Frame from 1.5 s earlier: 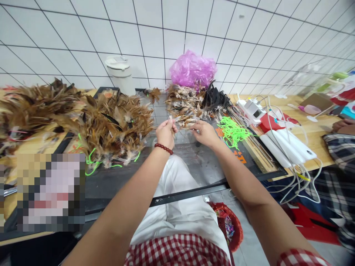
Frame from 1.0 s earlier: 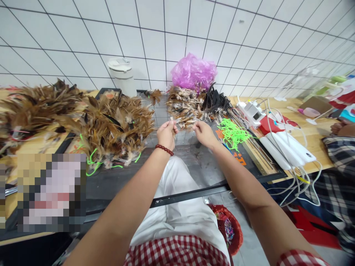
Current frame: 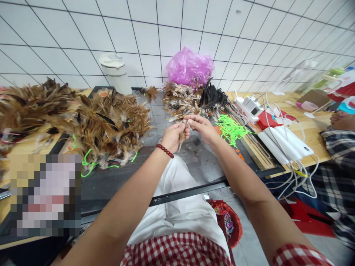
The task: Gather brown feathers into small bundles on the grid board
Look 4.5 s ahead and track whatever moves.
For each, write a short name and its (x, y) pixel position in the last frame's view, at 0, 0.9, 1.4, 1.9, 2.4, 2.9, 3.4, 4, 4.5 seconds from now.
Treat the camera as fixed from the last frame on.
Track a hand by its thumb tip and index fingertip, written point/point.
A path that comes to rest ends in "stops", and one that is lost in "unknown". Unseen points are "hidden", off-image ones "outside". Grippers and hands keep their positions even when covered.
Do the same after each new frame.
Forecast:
small bundle of brown feathers: (183, 133) (166, 125) (166, 124) (169, 125) (169, 125) (175, 124) (182, 130) (179, 131) (184, 132)
brown feather: hidden hidden hidden (191, 119) (190, 127) (191, 131) (187, 130) (190, 117) (189, 125)
left hand: (188, 122)/(187, 126) (167, 114)/(168, 118) (167, 114)/(167, 119) (169, 115)/(170, 119) (170, 116)/(170, 120) (177, 118)/(178, 121) (186, 125)/(188, 128) (179, 121)/(181, 122) (189, 125)/(190, 129)
right hand: (188, 122)/(186, 121) (195, 128)/(188, 126) (202, 123)/(194, 122) (193, 118)/(190, 116) (197, 127)/(191, 122) (197, 129)/(193, 130) (193, 128)/(188, 128) (197, 121)/(197, 117) (191, 124)/(192, 121)

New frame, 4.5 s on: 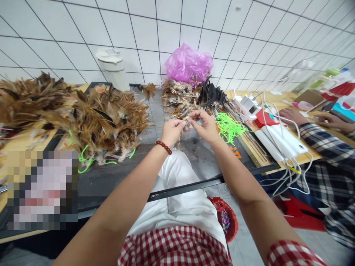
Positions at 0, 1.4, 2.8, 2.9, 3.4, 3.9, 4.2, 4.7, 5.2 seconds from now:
small bundle of brown feathers: (182, 129) (183, 129) (169, 119) (169, 120) (179, 127) (183, 126) stops
slender brown feather: (179, 146) (179, 146) (179, 146) (180, 147) (185, 124) hidden hidden hidden hidden
left hand: (187, 122)/(188, 127) (188, 121)/(188, 127) (170, 110)/(170, 115) (170, 111)/(171, 116) (184, 118)/(183, 121) (187, 120)/(186, 124) (187, 119)/(185, 123) (188, 120)/(187, 123) (192, 123)/(190, 127)
right hand: (189, 121)/(190, 118) (188, 118)/(190, 122) (173, 142)/(174, 138) (174, 143)/(174, 142) (185, 118)/(188, 122) (184, 119)/(187, 117) (186, 118)/(186, 115) (185, 120)/(186, 120) (187, 119)/(186, 122)

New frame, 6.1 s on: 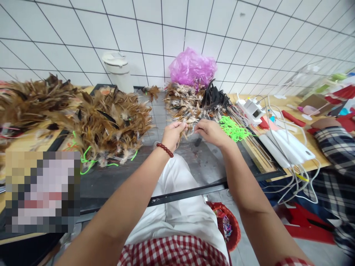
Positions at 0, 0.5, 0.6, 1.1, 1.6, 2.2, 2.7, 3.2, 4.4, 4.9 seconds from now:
small bundle of brown feathers: (183, 129) (188, 131) (186, 131) (173, 126) (173, 126) (182, 129) (182, 131) (184, 130) (187, 130) (186, 128)
left hand: (188, 122)/(188, 126) (194, 126)/(192, 131) (191, 123)/(189, 129) (175, 115)/(176, 121) (175, 115)/(175, 120) (187, 123)/(187, 128) (188, 122)/(188, 126) (190, 122)/(189, 127) (193, 127)/(192, 131) (190, 123)/(189, 128)
right hand: (197, 130)/(194, 132) (196, 125)/(191, 118) (198, 122)/(193, 116) (202, 128)/(193, 125) (197, 127)/(194, 128) (193, 124)/(188, 121) (193, 124)/(185, 120) (190, 122)/(188, 120) (192, 121)/(190, 120) (193, 120)/(191, 123)

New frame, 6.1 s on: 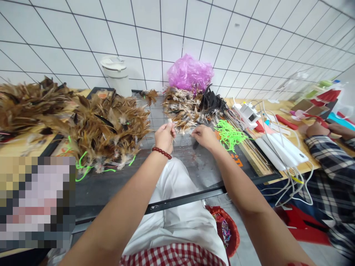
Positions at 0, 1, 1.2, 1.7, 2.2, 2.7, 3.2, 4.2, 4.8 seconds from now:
small bundle of brown feathers: (171, 129) (182, 132) (184, 132) (187, 135) (181, 132) (184, 134) (185, 133) (169, 128) (168, 127)
left hand: (173, 120)/(174, 125) (187, 125)/(186, 128) (189, 126)/(187, 129) (192, 127)/(190, 133) (183, 126)/(184, 130) (186, 128)/(186, 132) (190, 129)/(189, 134) (171, 118)/(172, 125) (170, 119)/(173, 125)
right hand: (193, 134)/(192, 135) (185, 129)/(193, 125) (185, 129)/(193, 126) (188, 128)/(187, 125) (191, 131)/(191, 132) (191, 130)/(192, 132) (191, 126)/(189, 125) (195, 136)/(184, 136) (191, 136)/(189, 138)

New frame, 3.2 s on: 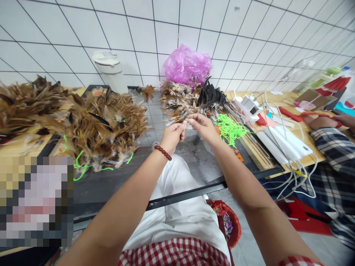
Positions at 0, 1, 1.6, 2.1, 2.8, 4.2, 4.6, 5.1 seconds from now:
small bundle of brown feathers: (183, 129) (166, 124) (165, 124) (181, 128) (186, 128) (180, 129) (164, 125) (165, 124)
left hand: (187, 125)/(187, 130) (167, 114)/(169, 121) (167, 114)/(170, 121) (184, 124)/(185, 129) (190, 125)/(189, 130) (185, 121)/(184, 127) (165, 114)/(167, 121) (166, 115)/(169, 122)
right hand: (188, 121)/(187, 121) (194, 132)/(183, 132) (190, 132)/(187, 134) (188, 126)/(186, 127) (190, 121)/(185, 117) (190, 120)/(184, 116) (191, 131)/(183, 131) (195, 128)/(193, 125)

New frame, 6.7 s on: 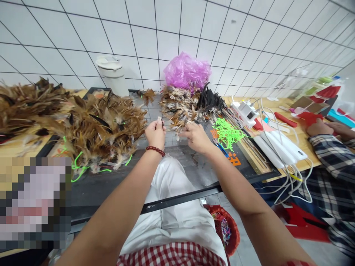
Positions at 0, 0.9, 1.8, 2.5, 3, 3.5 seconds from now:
small bundle of brown feathers: (161, 124) (179, 130) (179, 129) (180, 130) (163, 125) (158, 126)
fluffy brown and white feather: (180, 136) (185, 130) (188, 131) stops
left hand: (162, 119)/(165, 123) (182, 124)/(183, 128) (181, 123)/(182, 129) (183, 125)/(183, 132) (162, 116)/(165, 124) (157, 115)/(161, 123)
right hand: (187, 136)/(178, 135) (185, 128)/(185, 131) (185, 126)/(187, 128) (192, 120)/(193, 126) (240, 188)/(244, 196) (211, 205)/(205, 206)

